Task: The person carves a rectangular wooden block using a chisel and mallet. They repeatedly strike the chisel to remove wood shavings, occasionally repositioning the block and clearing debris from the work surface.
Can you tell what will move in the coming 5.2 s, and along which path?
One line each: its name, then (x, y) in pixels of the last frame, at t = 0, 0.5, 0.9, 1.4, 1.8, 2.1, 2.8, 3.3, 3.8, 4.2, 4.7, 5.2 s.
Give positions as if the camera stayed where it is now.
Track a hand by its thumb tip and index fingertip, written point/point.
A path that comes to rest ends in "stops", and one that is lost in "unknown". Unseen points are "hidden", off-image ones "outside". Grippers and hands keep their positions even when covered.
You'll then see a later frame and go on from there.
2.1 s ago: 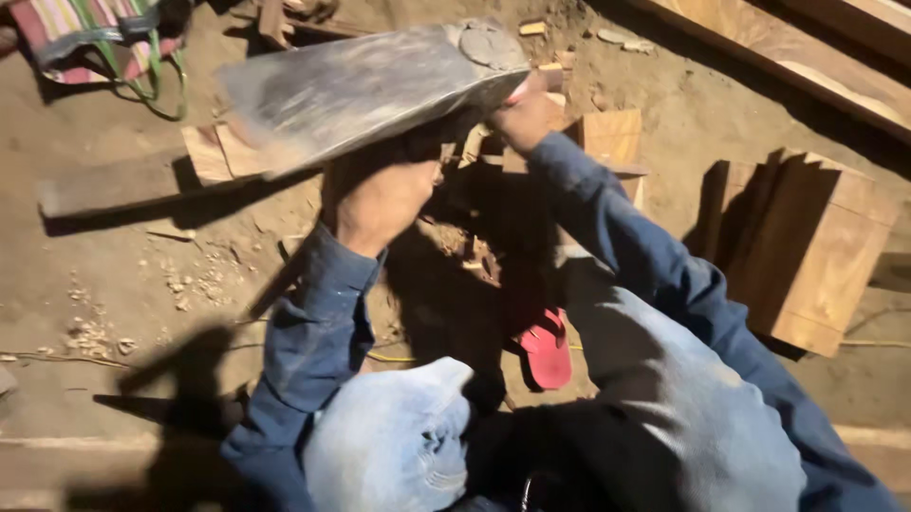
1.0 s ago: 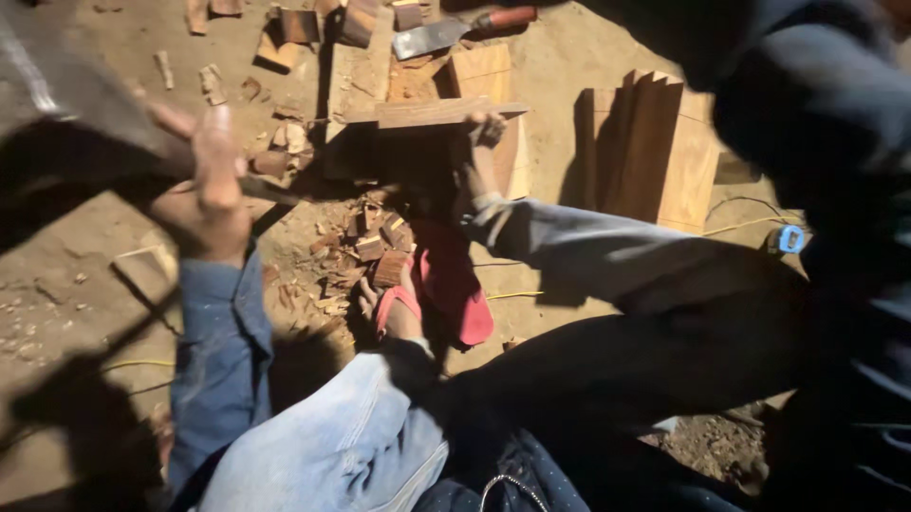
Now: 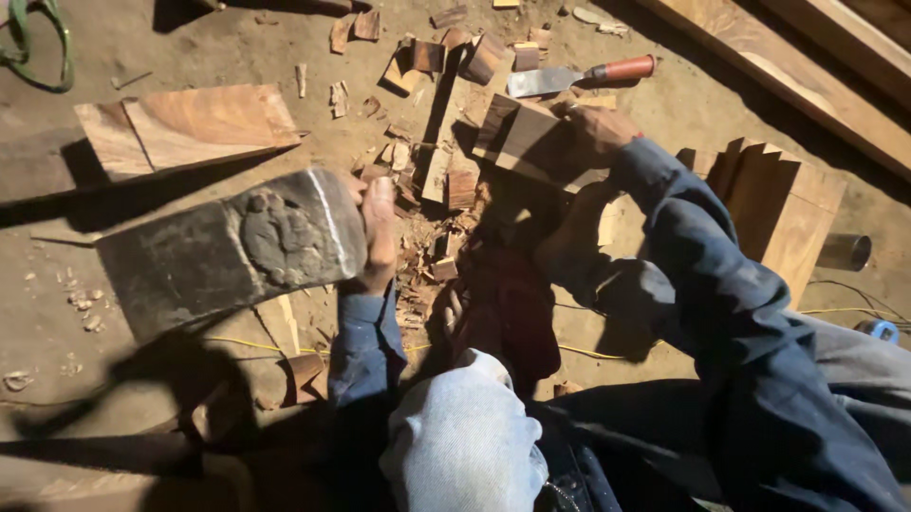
steel-headed adze with dark wooden handle: (263, 245) (320, 225) (471, 116) (476, 118) (487, 96) (481, 80) (484, 116) (494, 113) (499, 117) (498, 101) (508, 97) (512, 84)
notched rectangular wooden block: (548, 142) (535, 154) (539, 158) (543, 160) (540, 163) (540, 167) (540, 162) (542, 163) (542, 165) stops
left hand: (389, 193)/(384, 182) (402, 197)/(392, 183) (456, 202)/(460, 209) (468, 190)/(467, 198) (472, 184)/(466, 191) (463, 199)/(460, 209) (474, 185)/(475, 186) (479, 184)/(461, 176) (485, 180)/(463, 178) (475, 187)/(454, 182) (476, 186)/(465, 201) (473, 180)/(461, 193)
right hand: (553, 116)/(563, 94) (533, 145)/(539, 118) (539, 161)/(539, 127) (551, 168)/(541, 124) (555, 174)/(542, 130) (551, 179)/(540, 132) (550, 177)/(542, 125) (549, 180)/(542, 130) (551, 181)/(542, 134) (546, 188)/(545, 138) (550, 180)/(544, 137) (551, 181)/(546, 137)

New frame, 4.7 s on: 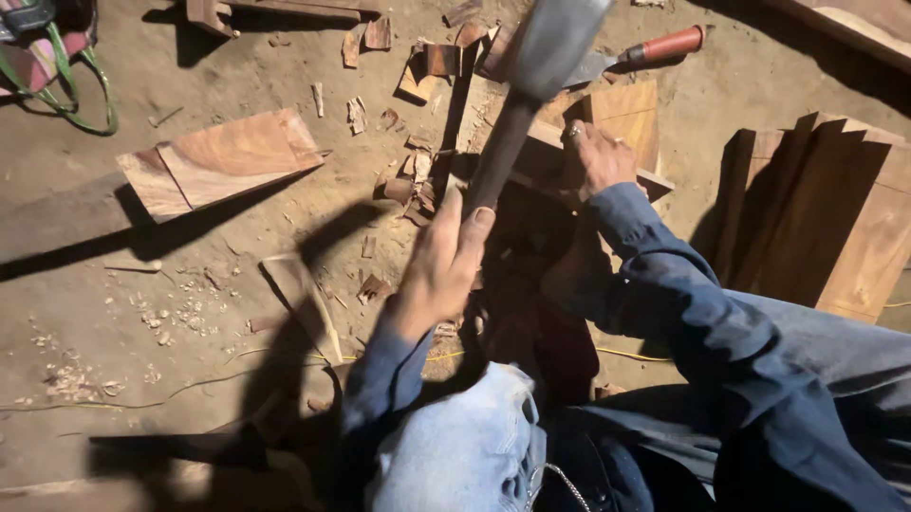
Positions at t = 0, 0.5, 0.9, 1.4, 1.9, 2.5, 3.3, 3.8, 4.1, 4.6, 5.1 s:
steel-headed adze with dark wooden handle: (518, 111) (521, 98) (534, 73) (510, 64) (450, 143) (451, 203) (466, 144) (473, 140) (487, 151) stops
left hand: (487, 213)/(480, 222) (482, 209)/(475, 215) (472, 226)/(461, 241) (458, 218)/(457, 233) (442, 235)/(446, 240) (454, 267)/(456, 278) (462, 235)/(471, 238) (471, 232)/(476, 245) (475, 234)/(479, 244) (483, 227)/(486, 237) (481, 231)/(481, 229)
right hand: (585, 170)/(576, 125) (586, 170)/(578, 124) (567, 187)/(577, 128) (558, 192)/(577, 125) (563, 172)/(569, 113) (566, 156)/(549, 123) (550, 191)/(552, 134) (550, 200)/(553, 138) (551, 198)/(556, 131) (552, 195)/(556, 132) (548, 202)/(554, 136)

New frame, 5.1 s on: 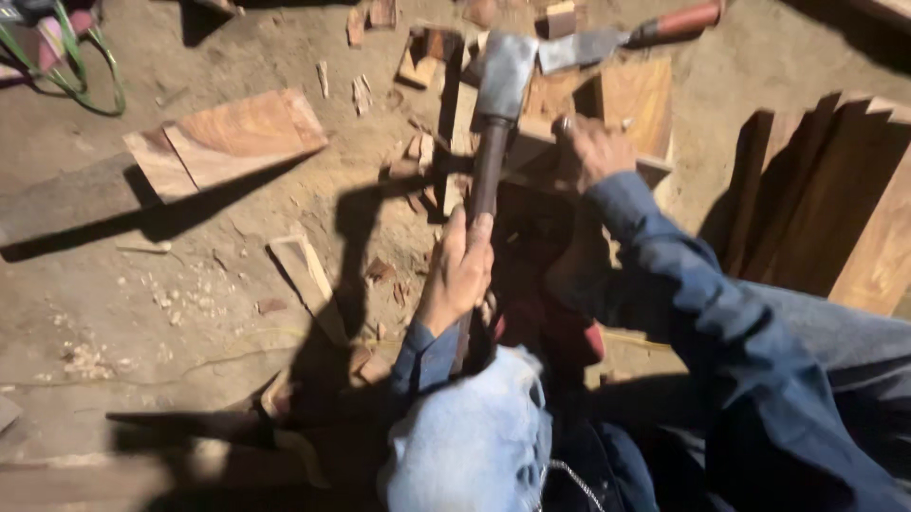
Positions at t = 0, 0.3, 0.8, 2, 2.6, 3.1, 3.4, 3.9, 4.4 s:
steel-headed adze with dark wooden handle: (494, 135) (483, 100) (499, 99) (485, 121) (487, 91) (483, 93) (496, 154) (493, 153) (465, 136)
left hand: (485, 212)/(486, 211) (466, 225)/(475, 235) (475, 220)/(483, 222) (479, 204)/(475, 199) (461, 215)/(465, 222) (456, 212)/(465, 223) (480, 215)/(481, 223) (479, 221)/(476, 230) (450, 241)/(453, 253)
right hand: (557, 186)/(564, 116) (560, 185)/(571, 114) (559, 184)/(568, 116) (559, 184)/(572, 113) (561, 181)/(571, 120) (552, 192)/(566, 125) (554, 190)/(567, 120) (559, 186)/(570, 121) (557, 166)/(576, 122)

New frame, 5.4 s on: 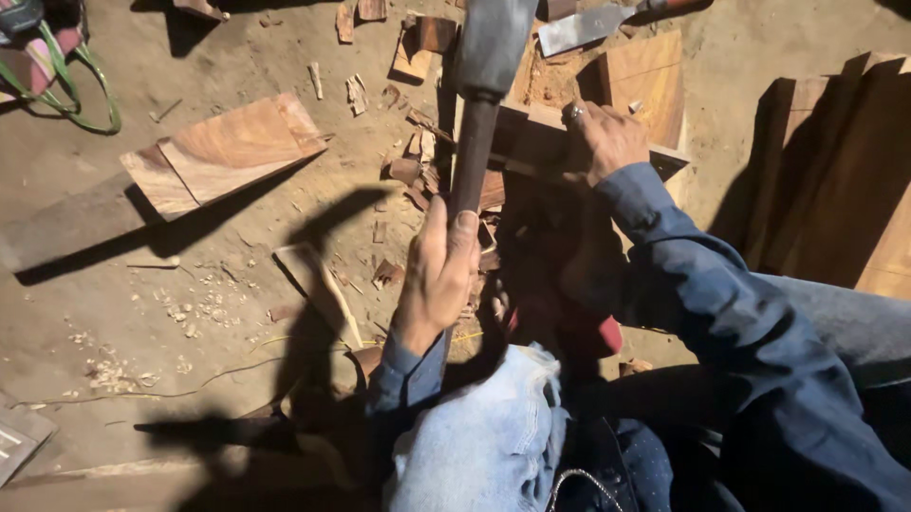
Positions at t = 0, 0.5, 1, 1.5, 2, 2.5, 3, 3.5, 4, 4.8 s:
steel-headed adze with dark wooden handle: (480, 114) (492, 105) (506, 108) (488, 120) (465, 156) (451, 203) (458, 212) (460, 208) stops
notched rectangular wooden block: (574, 145) (575, 143) (579, 143) (574, 143) (570, 137) (569, 131) (573, 129) (571, 129) (575, 115) (580, 128)
left hand: (465, 222)/(469, 230) (471, 219)/(476, 222) (478, 222)/(479, 228) (470, 229)/(472, 233) (461, 244)/(466, 253) (457, 258)/(463, 270) (464, 262)/(466, 267) stops
right hand: (566, 175)/(574, 102) (567, 175)/(574, 101) (565, 175)/(575, 100) (562, 174)/(569, 108) (569, 160)/(571, 100) (541, 151)/(550, 72) (512, 98)/(536, 47) (545, 100)/(548, 68) (601, 127)/(570, 83) (579, 101)/(567, 79)

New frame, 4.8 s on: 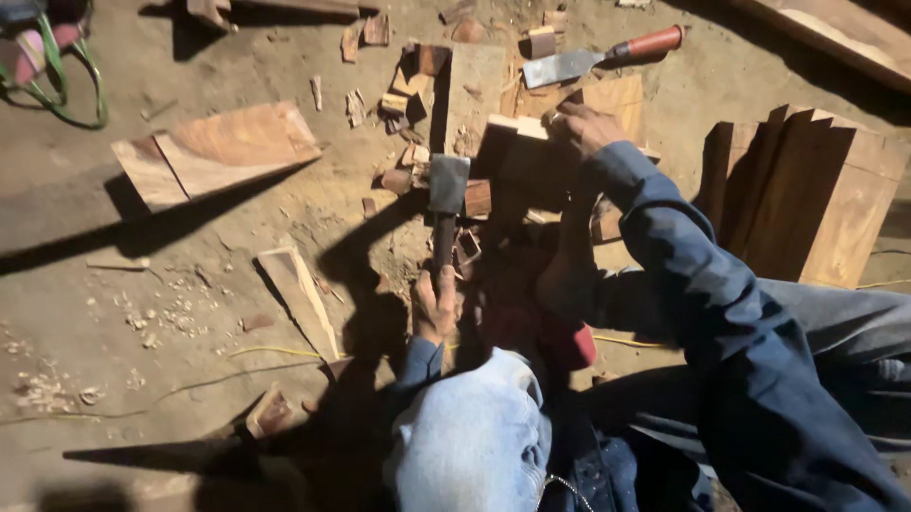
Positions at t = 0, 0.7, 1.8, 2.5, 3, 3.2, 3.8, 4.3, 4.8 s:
steel-headed adze with dark wooden handle: (446, 218) (444, 190) (495, 131) (490, 104) (484, 94) (495, 121) (484, 130) (502, 120) (503, 112)
left hand: (448, 269)/(447, 281) (442, 258)/(441, 254) (483, 205)/(472, 192) (482, 219)/(480, 204) (476, 215)/(472, 198) (485, 210)/(482, 205) (484, 208)/(481, 190) (495, 205)/(496, 210) (491, 205)/(493, 202)
right hand: (555, 133)/(545, 114) (552, 149)/(547, 123) (543, 187)/(555, 130) (540, 194)/(552, 133) (540, 192)/(553, 135) (543, 189)/(555, 133) stops

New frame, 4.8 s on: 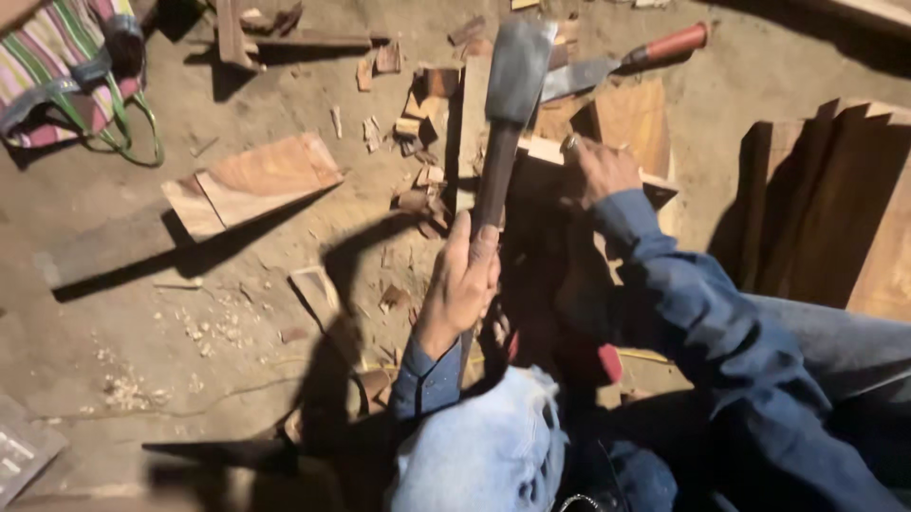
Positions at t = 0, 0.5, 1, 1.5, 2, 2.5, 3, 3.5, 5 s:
steel-headed adze with dark wooden handle: (504, 135) (487, 165) (488, 171) (494, 141) (502, 175) (507, 156) (511, 157) (507, 157) (502, 145)
left hand: (494, 230)/(501, 223) (485, 242)/(472, 218) (483, 218)/(485, 220) (483, 228)/(467, 206) (493, 237)/(488, 229) (497, 217)/(488, 204) (500, 217)/(489, 210) (496, 218)/(493, 211) (475, 230)/(472, 227)

